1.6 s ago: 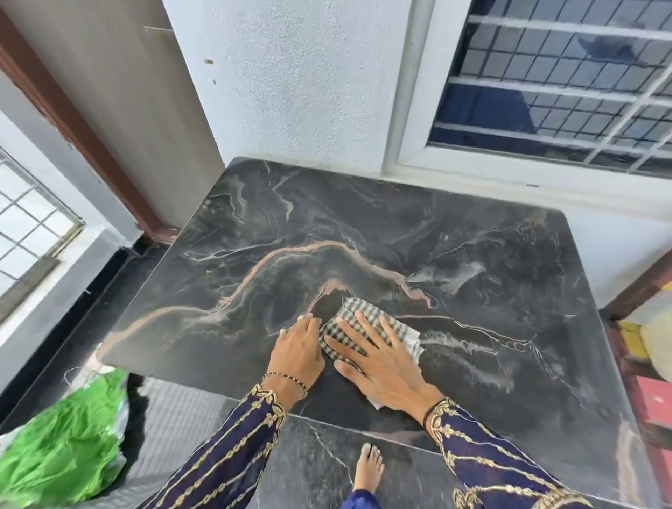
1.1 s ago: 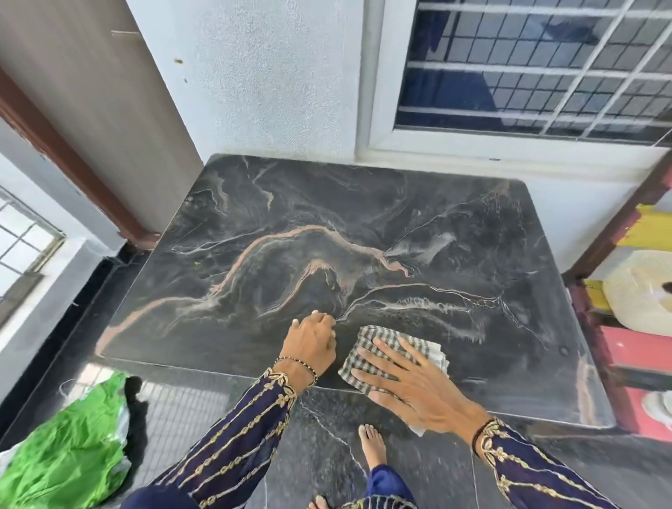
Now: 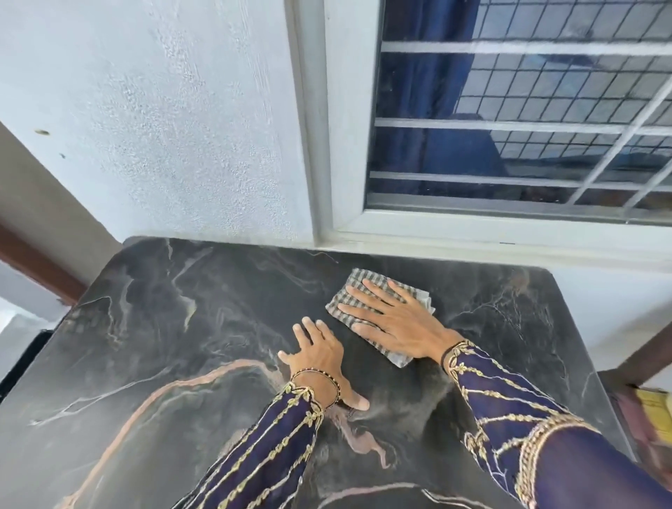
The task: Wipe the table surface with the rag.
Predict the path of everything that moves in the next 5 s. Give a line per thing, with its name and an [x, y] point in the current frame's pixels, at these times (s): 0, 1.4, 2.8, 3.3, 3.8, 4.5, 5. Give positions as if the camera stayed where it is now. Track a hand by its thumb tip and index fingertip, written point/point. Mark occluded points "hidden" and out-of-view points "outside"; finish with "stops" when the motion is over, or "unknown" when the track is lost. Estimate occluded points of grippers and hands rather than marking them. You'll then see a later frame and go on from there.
checkered rag: [380, 313] [432, 376] outside [496, 378] [476, 293] [534, 292] [563, 370]
left hand: [365, 407]/[317, 317] [367, 403]/[334, 336] outside [474, 398]/[453, 360] [483, 394]/[429, 330] [485, 392]/[433, 337] [485, 389]/[450, 335]
right hand: [360, 324]/[344, 300] [396, 404]/[388, 360] outside [479, 404]/[454, 366] [463, 300]/[447, 274] [512, 289]/[508, 265] [536, 367]/[538, 333]

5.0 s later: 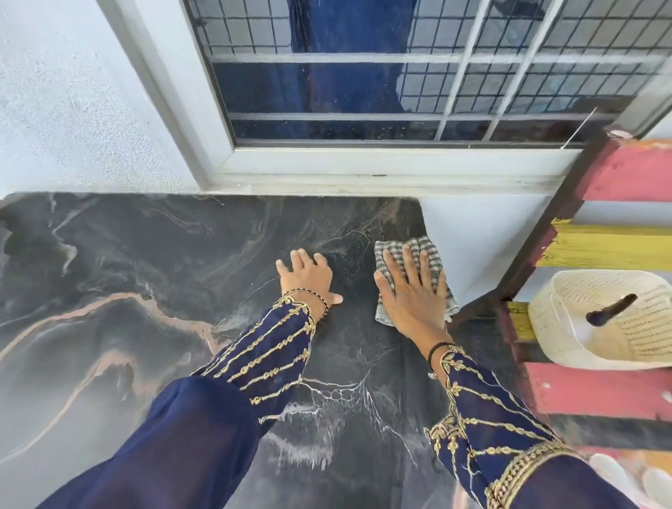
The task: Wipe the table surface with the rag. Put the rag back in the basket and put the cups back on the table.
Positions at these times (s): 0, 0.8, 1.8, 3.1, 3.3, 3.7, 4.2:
checkered rag: [414, 279] [453, 503] [293, 489] [609, 335] stops
white cup: [657, 488] [657, 488] [657, 488] [657, 488] [657, 488] [657, 488] [635, 476]
left hand: [338, 298]/[313, 256] outside/[306, 479] outside [620, 400]/[619, 403] [624, 414]/[617, 416] [607, 461]/[587, 442] [594, 463]/[582, 448]
right hand: [381, 275]/[390, 249] outside/[425, 496] outside outside outside/[669, 357] [644, 460]/[659, 445] [627, 485]/[636, 453]

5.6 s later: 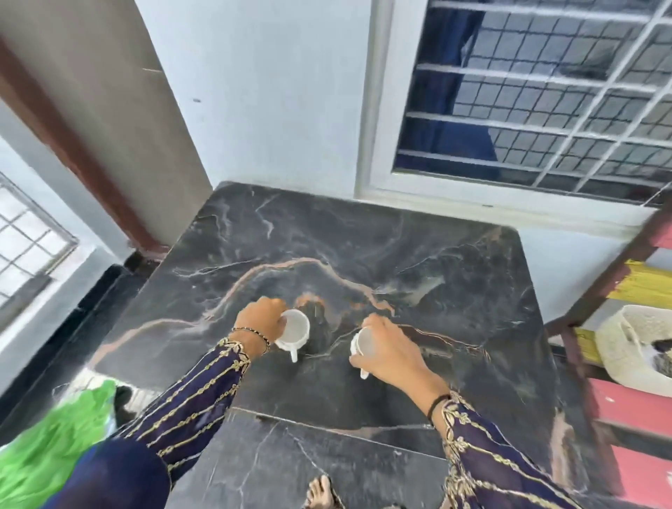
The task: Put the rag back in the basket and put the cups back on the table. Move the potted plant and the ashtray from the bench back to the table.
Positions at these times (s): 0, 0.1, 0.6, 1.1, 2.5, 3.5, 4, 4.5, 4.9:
white cup: [292, 330] [274, 328] [268, 325] [276, 329] hidden hidden hidden [274, 327] [274, 327]
white cup: [364, 345] [348, 338] [344, 334] [348, 335] hidden hidden hidden [399, 355] hidden
small green potted plant: outside outside outside outside outside outside outside [594, 325] [449, 269]
clear glass ashtray: outside outside outside outside outside outside outside [625, 360] [494, 302]
left hand: [280, 316]/[284, 309] [261, 318]/[264, 313] [257, 310]/[263, 307] [276, 311]/[278, 295] outside outside outside [608, 317]/[609, 298] [450, 262]/[450, 250]
right hand: [355, 359]/[365, 331] [340, 352]/[351, 325] [336, 348]/[348, 317] [331, 353]/[352, 320] outside outside outside [601, 384]/[620, 330] [478, 326]/[480, 274]

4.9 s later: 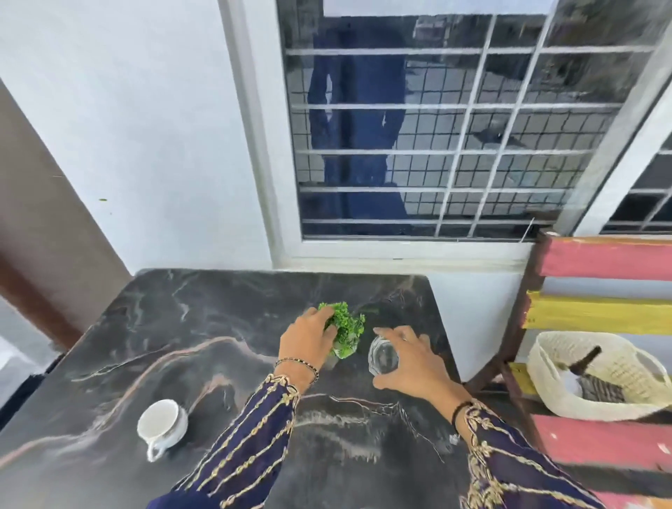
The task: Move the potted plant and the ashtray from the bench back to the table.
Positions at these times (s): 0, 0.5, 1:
small green potted plant: [342, 329] [280, 289] [255, 278]
clear glass ashtray: [385, 356] [332, 299] [324, 289]
left hand: [333, 324]/[335, 311] [276, 289]/[276, 282] [252, 279]/[251, 276]
right hand: [374, 384]/[373, 329] [328, 320]/[329, 288] [318, 308]/[324, 280]

